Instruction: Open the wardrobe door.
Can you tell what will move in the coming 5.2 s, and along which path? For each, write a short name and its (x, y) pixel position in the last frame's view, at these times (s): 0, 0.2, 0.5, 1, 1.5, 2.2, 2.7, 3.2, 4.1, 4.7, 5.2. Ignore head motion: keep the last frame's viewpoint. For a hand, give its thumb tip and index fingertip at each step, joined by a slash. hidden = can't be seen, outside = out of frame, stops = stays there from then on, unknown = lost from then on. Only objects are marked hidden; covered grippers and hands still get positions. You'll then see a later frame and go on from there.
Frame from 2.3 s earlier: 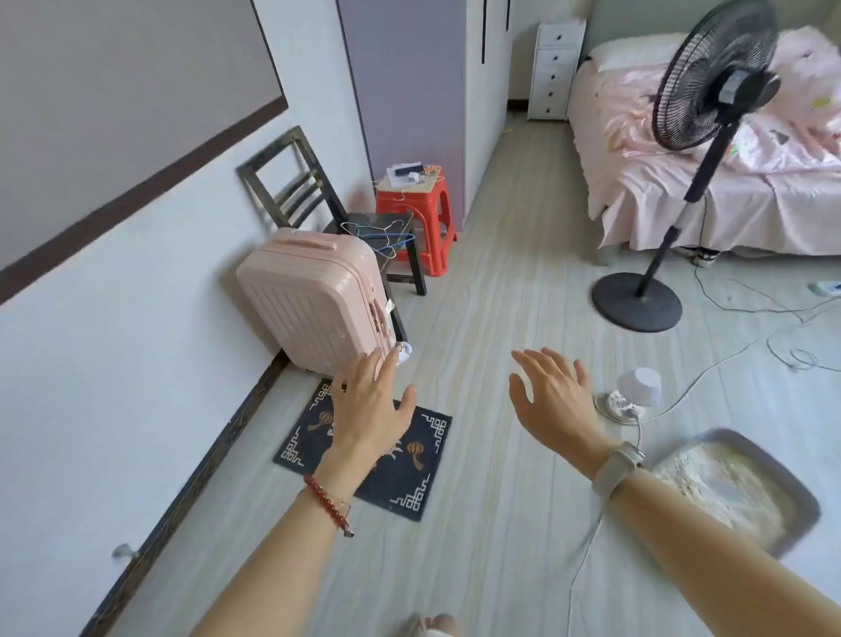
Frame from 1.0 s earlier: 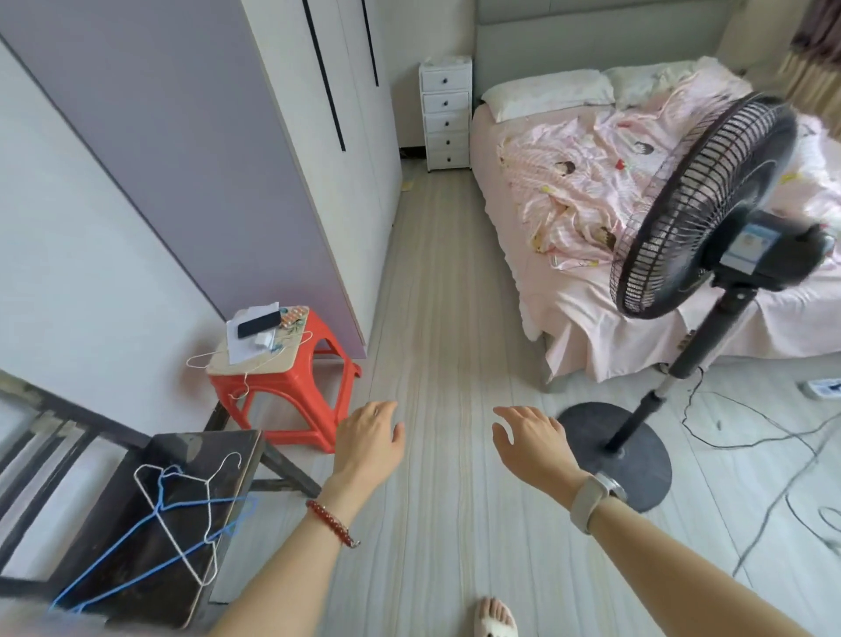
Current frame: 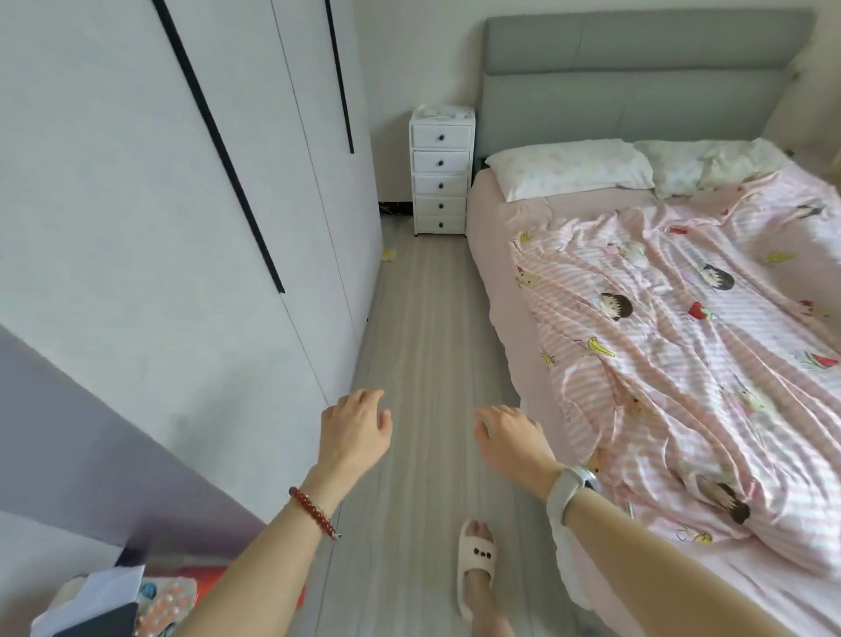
wardrobe door with long black handle: (145, 250) (145, 250) (145, 250) (145, 250) (145, 250) outside (125, 149) (270, 235) (308, 184) stops
plain wardrobe door without handle: (276, 184) (276, 184) (276, 184) (276, 184) (276, 184) (276, 184) (276, 184) (276, 184) (276, 184) (227, 34) (331, 80)
left hand: (384, 406)/(380, 387) (389, 323)/(385, 311) (376, 224)/(371, 218) (306, 113)/(301, 104) (243, 23)/(235, 19) (186, 55)/(199, 65) (306, 62)/(324, 61) (412, 126)/(391, 106) (313, 185)/(271, 172) (224, 102)/(167, 62) (349, 96)/(332, 44)
right hand: (486, 420)/(483, 429) (473, 333)/(474, 345) (433, 237)/(434, 244) (347, 127)/(338, 119) (260, 53)/(238, 35) (227, 102)/(191, 43) (311, 132)/(288, 124) (415, 204)/(385, 198) (305, 186)/(282, 181) (258, 126)/(225, 88) (358, 108)/(337, 76)

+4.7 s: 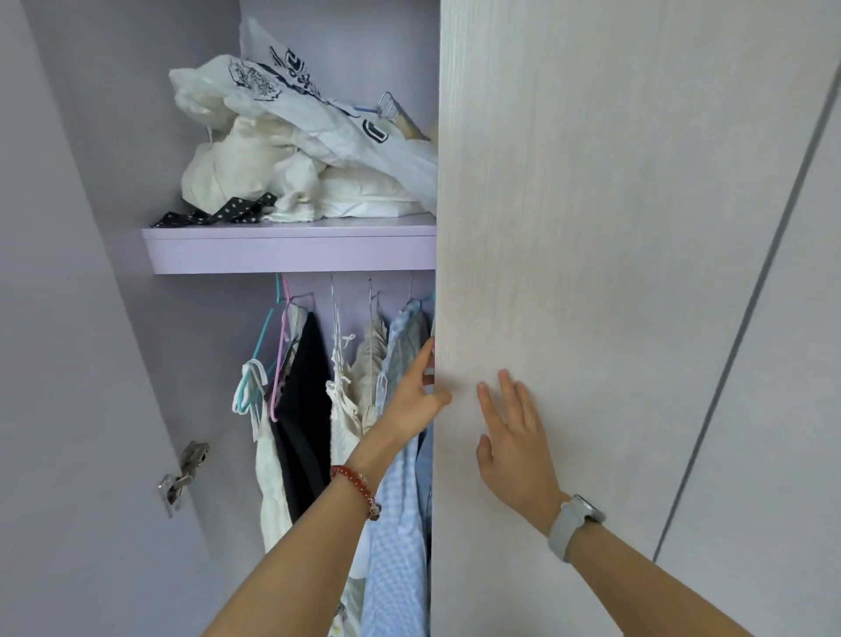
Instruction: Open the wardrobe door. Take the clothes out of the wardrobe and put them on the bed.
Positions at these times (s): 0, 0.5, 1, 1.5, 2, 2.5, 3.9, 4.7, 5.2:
plain wardrobe door without handle: (591, 328) (614, 486) (796, 574) outside outside stops
white long-sleeved shirt on hanger: hidden hidden (749, 579) (749, 579) (749, 579) (749, 579) (558, 311) (655, 635) outside
left hand: (450, 391)/(438, 335) (503, 540)/(537, 455) outside outside (646, 478)/(670, 440) (594, 370)/(608, 347) (521, 379)/(538, 353) (664, 551)/(665, 561) outside
right hand: (486, 431)/(483, 379) (535, 569)/(562, 491) outside outside (805, 616)/(797, 554) (635, 381)/(639, 360) (582, 326)/(582, 332) outside outside

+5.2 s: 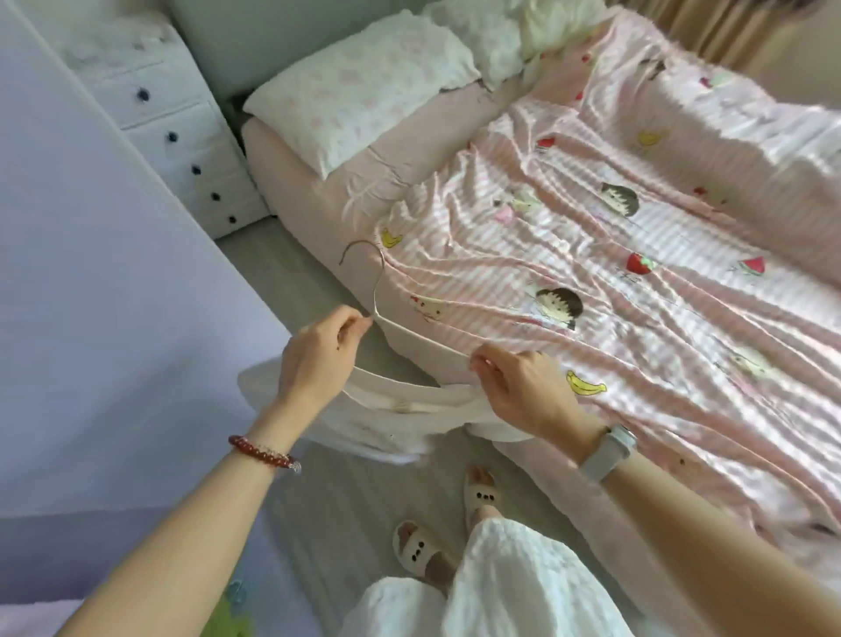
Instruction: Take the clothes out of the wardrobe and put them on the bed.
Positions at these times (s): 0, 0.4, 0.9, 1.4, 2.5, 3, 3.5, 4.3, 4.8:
white long-sleeved shirt on hanger: (381, 420) (726, 321) outside (724, 282) (284, 393) stops
gray dog-print T-shirt on hanger: outside outside outside outside outside outside outside outside (237, 485)
left hand: (362, 314)/(358, 325) (620, 220)/(598, 227) (751, 214)/(751, 202) (685, 271)/(685, 246) (453, 264)/(446, 239) outside unknown
right hand: (479, 353)/(475, 360) (714, 309)/(700, 321) outside/(828, 275) (766, 275)/(759, 280) (523, 255)/(516, 233) (41, 492)/outside outside outside (250, 397)/(254, 395)

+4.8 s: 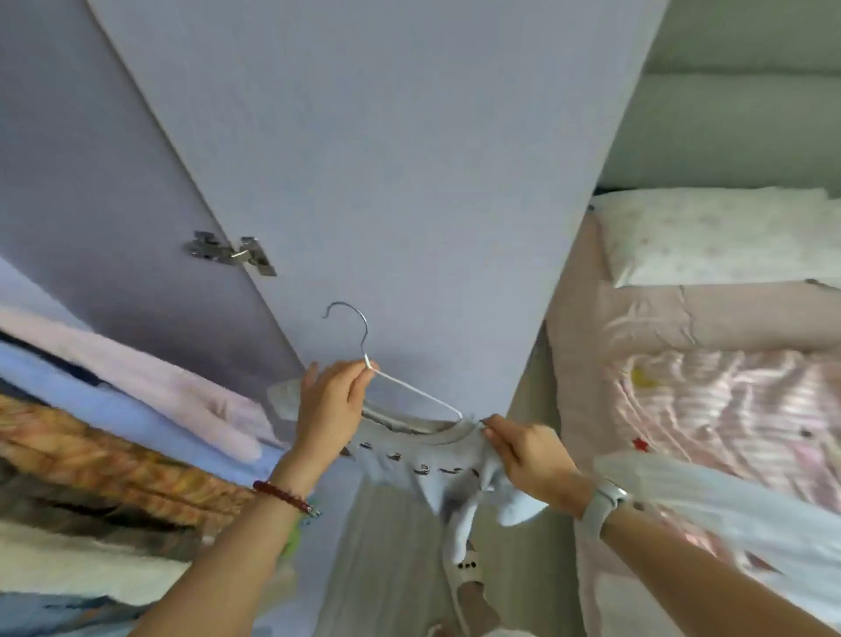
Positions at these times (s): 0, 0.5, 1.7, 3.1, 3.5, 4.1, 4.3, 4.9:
gray dog-print T-shirt on hanger: (420, 473) (706, 488) (794, 420) hidden hidden hidden hidden (793, 434)
pink printed T-shirt on hanger: (158, 387) (158, 387) (158, 387) (158, 387) (142, 364) (101, 309) (210, 376) (548, 507)
left hand: (365, 374)/(373, 375) (763, 383)/(753, 384) (785, 446)/(784, 429) outside outside outside (90, 255)/(44, 207) (546, 373)/(546, 389)
right hand: (489, 429)/(482, 425) outside/(836, 493) outside (175, 322)/(152, 306) outside (80, 222)/(108, 248) (232, 306)/(253, 320) (605, 443)/(597, 437)

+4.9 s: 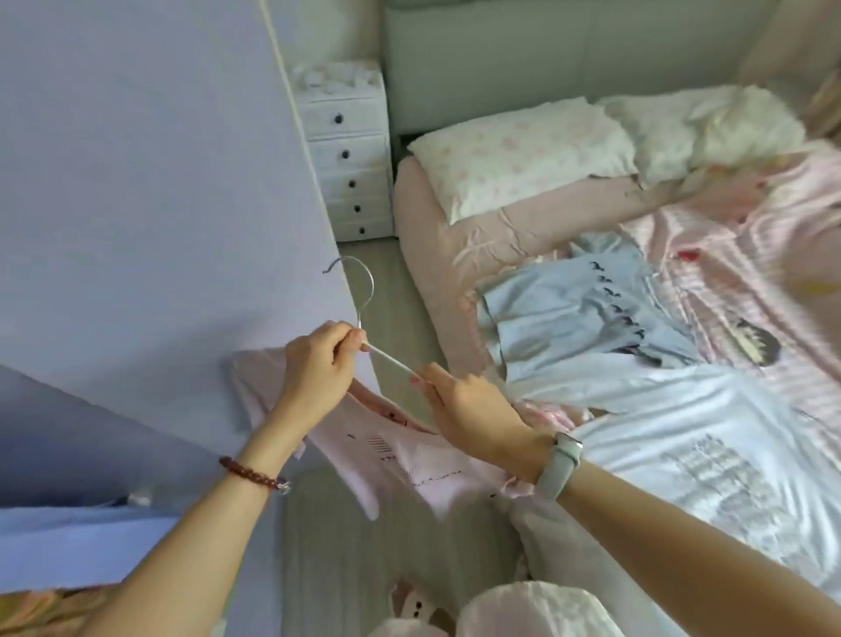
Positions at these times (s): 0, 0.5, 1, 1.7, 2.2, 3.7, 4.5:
pink printed T-shirt on hanger: (388, 453) (646, 435) (688, 447) (670, 453) stops
left hand: (355, 331)/(362, 346) (763, 313)/(745, 318) (774, 423)/(770, 395) (747, 437)/(752, 418) (609, 335)/(604, 309) outside outside
right hand: (417, 376)/(416, 372) (799, 389)/(773, 388) outside (832, 450)/outside (686, 340)/(685, 318) outside (111, 403)/(124, 401)

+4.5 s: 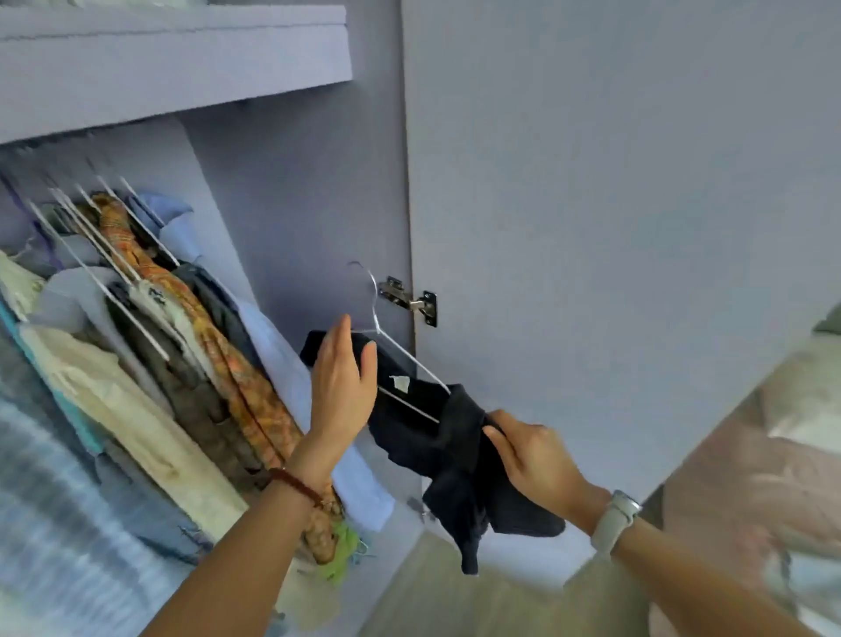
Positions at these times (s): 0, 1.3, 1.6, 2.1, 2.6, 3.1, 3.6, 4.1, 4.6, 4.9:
black collared top on hanger: (440, 453) outside outside outside outside stops
light blue collared shirt on hanger: (296, 387) (296, 387) (296, 387) (296, 387) (296, 387) (296, 387) (296, 387) (308, 341) (335, 350) (404, 416)
left hand: (370, 345)/(347, 318) outside outside outside outside (448, 472)/(438, 444) (194, 322)/(185, 295) (223, 289)/(213, 263) (230, 274)/(216, 248) (345, 291)/(348, 272)
right hand: (487, 424)/(484, 425) outside outside outside outside (563, 469)/(548, 431) (270, 305)/(264, 287) (244, 239)/(244, 234) (316, 259)/(317, 264) (435, 358)/(428, 361)

